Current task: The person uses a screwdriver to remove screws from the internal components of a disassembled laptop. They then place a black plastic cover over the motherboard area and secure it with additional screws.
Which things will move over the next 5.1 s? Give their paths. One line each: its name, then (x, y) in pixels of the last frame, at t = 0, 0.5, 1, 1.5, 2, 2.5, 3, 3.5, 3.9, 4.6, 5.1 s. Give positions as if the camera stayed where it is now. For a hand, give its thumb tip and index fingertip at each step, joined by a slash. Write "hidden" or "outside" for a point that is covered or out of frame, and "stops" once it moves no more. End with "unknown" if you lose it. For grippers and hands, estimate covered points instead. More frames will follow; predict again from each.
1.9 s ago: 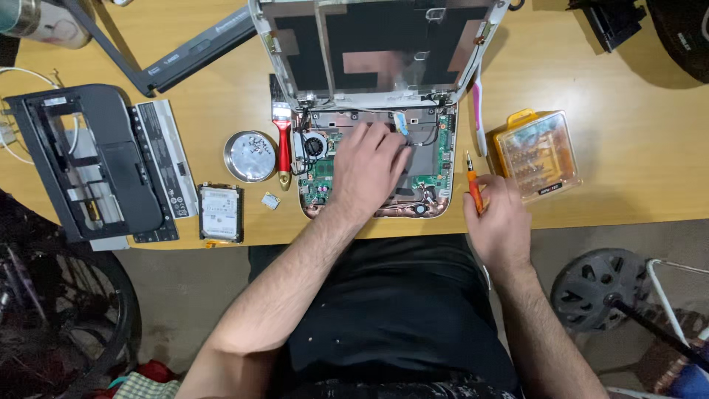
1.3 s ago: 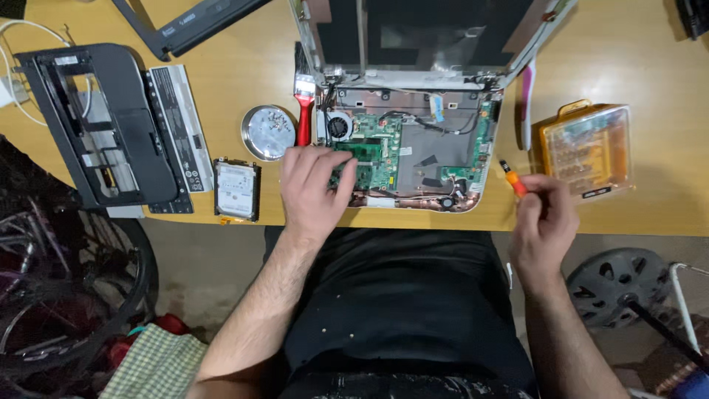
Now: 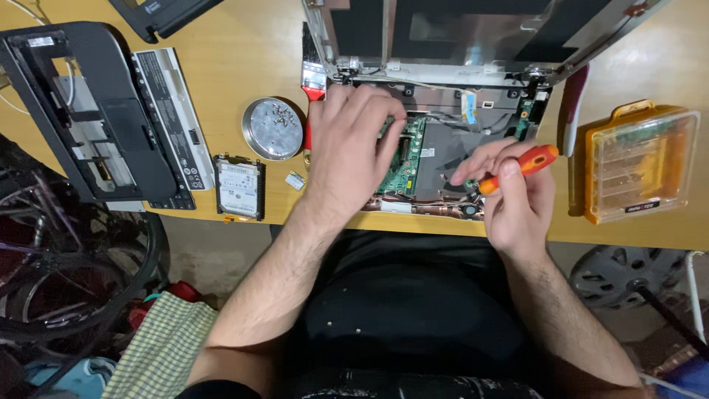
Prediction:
orange-handled screwdriver: (513, 171) (465, 180) (459, 193) (452, 191) (461, 176) (437, 160) (438, 163) (437, 164) (472, 151) (425, 140) (424, 143)
left hand: (398, 121)/(400, 119) (400, 163)/(399, 165) (407, 175)/(399, 167) (404, 170)/(403, 166) (387, 139)/(383, 139) (346, 135)/(372, 121) (359, 124)/(358, 121) (360, 119)/(361, 115) (359, 126)/(358, 124) (365, 121)/(362, 115) (365, 120)/(364, 116)
right hand: (508, 161)/(495, 170) (437, 183)/(438, 139) (431, 178)/(425, 172) (424, 180)/(425, 167) (436, 163)/(441, 135) (418, 156)/(420, 143) (418, 157)/(421, 148) (417, 158)/(420, 147) (455, 140)/(432, 157) (406, 131)/(415, 129) (405, 134)/(416, 133)

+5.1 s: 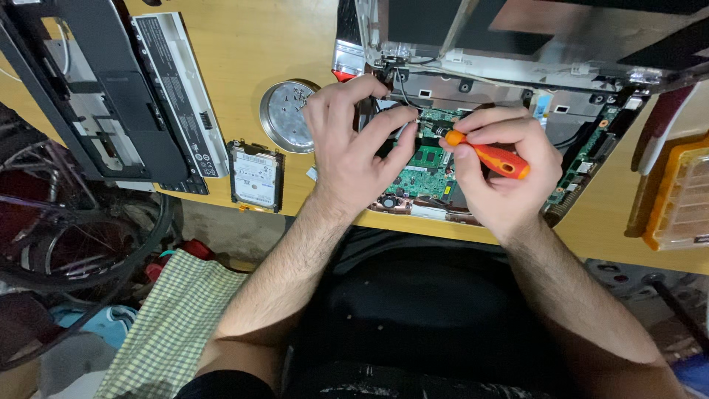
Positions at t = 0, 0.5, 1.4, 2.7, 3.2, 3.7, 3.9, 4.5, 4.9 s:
right hand: (460, 139)/(474, 138) (459, 137)/(470, 136) (447, 140)/(459, 140) (451, 140)/(464, 142) stops

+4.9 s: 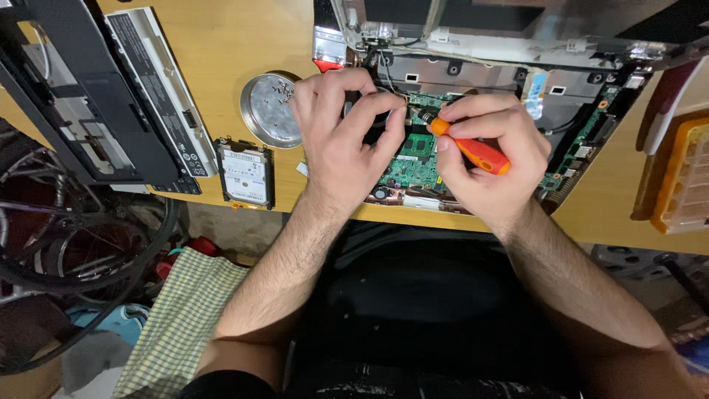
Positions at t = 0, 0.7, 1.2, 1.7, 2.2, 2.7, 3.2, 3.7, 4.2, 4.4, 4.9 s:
orange-handled screwdriver: (463, 143) (464, 143) (463, 143) (463, 144) (466, 145) (464, 144) (463, 144) (460, 149) (465, 144) (484, 172) (521, 225)
left hand: (396, 99)/(398, 102) (398, 99)/(398, 100) (399, 99)/(397, 101) (396, 97)/(398, 103) (399, 100)/(395, 104) (390, 102)/(380, 97) (395, 96)/(382, 95) (395, 97)/(380, 93) (382, 114)/(380, 114) (350, 164)/(348, 168) (346, 177)/(341, 174)
right hand: (440, 129)/(455, 131) (441, 128)/(456, 133) (441, 127)/(455, 132) (440, 128)/(454, 133) (445, 130)/(458, 134) (443, 128)/(455, 134) (443, 129)/(455, 135) (439, 133)/(449, 139) (445, 130)/(456, 133) (460, 159)/(474, 158) (501, 213)/(533, 213)

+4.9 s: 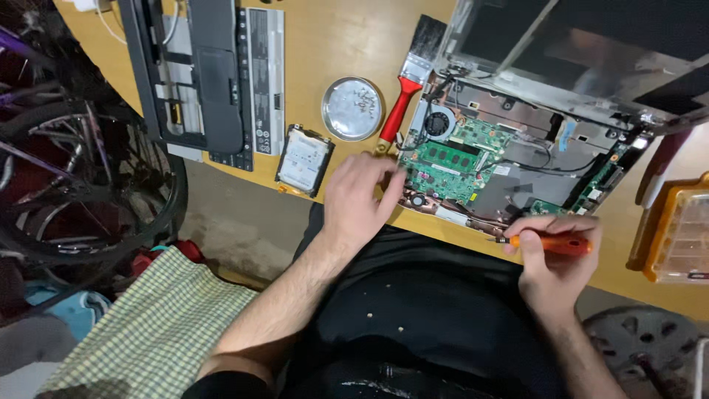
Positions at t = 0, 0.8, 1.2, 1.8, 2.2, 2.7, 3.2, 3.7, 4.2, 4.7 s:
orange-handled screwdriver: (543, 243) (529, 238) (510, 234) (461, 178) (449, 159) (476, 176) (498, 154) (494, 167) (484, 158) (484, 160)
short black cable with white connector: hidden (381, 158) (401, 167) (398, 158) (399, 159) (443, 158) (455, 156) (461, 148) (458, 140) (461, 139)
left hand: (401, 173)/(396, 172) (375, 138)/(381, 125) (397, 148)/(404, 128) (421, 165)/(420, 134) (418, 166)/(417, 134) (439, 158)/(439, 154) (456, 154)/(455, 148) (460, 147)/(457, 143) (450, 143)/(445, 139) (454, 133)/(454, 133)
right hand: (527, 230)/(555, 234) (511, 223)/(521, 224) (491, 225)/(493, 219) (450, 171)/(443, 149) (449, 153)/(445, 149) (462, 165)/(459, 156) (469, 153)/(468, 159) (473, 147)/(461, 140) (479, 145)/(474, 142) (474, 148)/(470, 144)

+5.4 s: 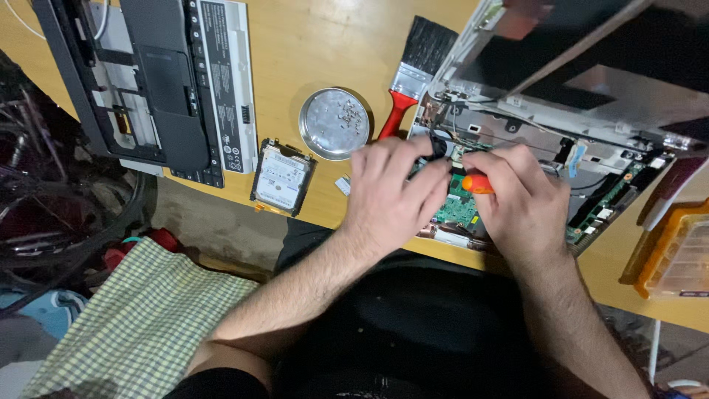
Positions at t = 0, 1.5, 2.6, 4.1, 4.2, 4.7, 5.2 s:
left hand: (446, 175)/(443, 168) (454, 200)/(457, 165) (454, 199)/(456, 162) (453, 200)/(451, 164) (450, 199)/(449, 165) (445, 185)/(451, 164) (455, 180)/(464, 165)
right hand: (473, 164)/(468, 162) (476, 159)/(467, 157) (484, 161)/(472, 159) (481, 161)/(470, 156) (482, 162)/(471, 157) (477, 163)/(469, 158) (472, 181)/(466, 173)

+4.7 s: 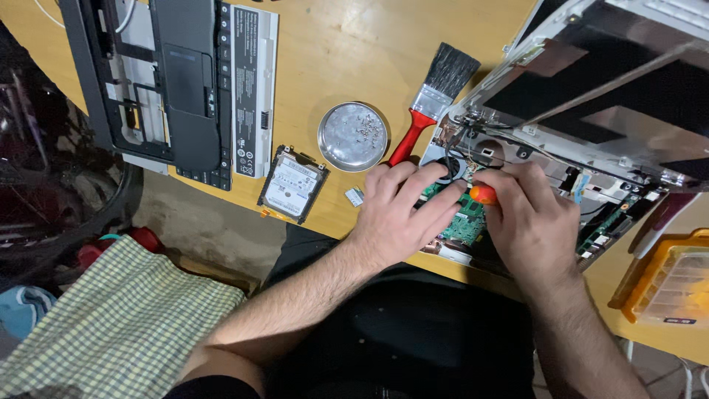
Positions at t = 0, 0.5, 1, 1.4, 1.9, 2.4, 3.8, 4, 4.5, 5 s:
orange-handled screwdriver: (484, 195) (491, 214) (548, 238) (531, 229) hidden hidden hidden hidden hidden hidden
short black cable with white connector: (468, 184) (462, 190) (456, 197) (462, 195) (470, 195) (467, 189) (470, 183) stops
left hand: (458, 204)/(464, 184) (468, 200)/(477, 186) (459, 200)/(458, 191) (458, 195)/(464, 186) (464, 195)/(475, 187) (469, 191)/(475, 179) (454, 190)/(471, 186) stops
right hand: (485, 185)/(478, 179) (479, 201)/(475, 194) (531, 239)/(551, 216) (519, 237)/(548, 229) (477, 200)/(475, 192) (478, 191)/(477, 195) (484, 181)/(482, 185) stops

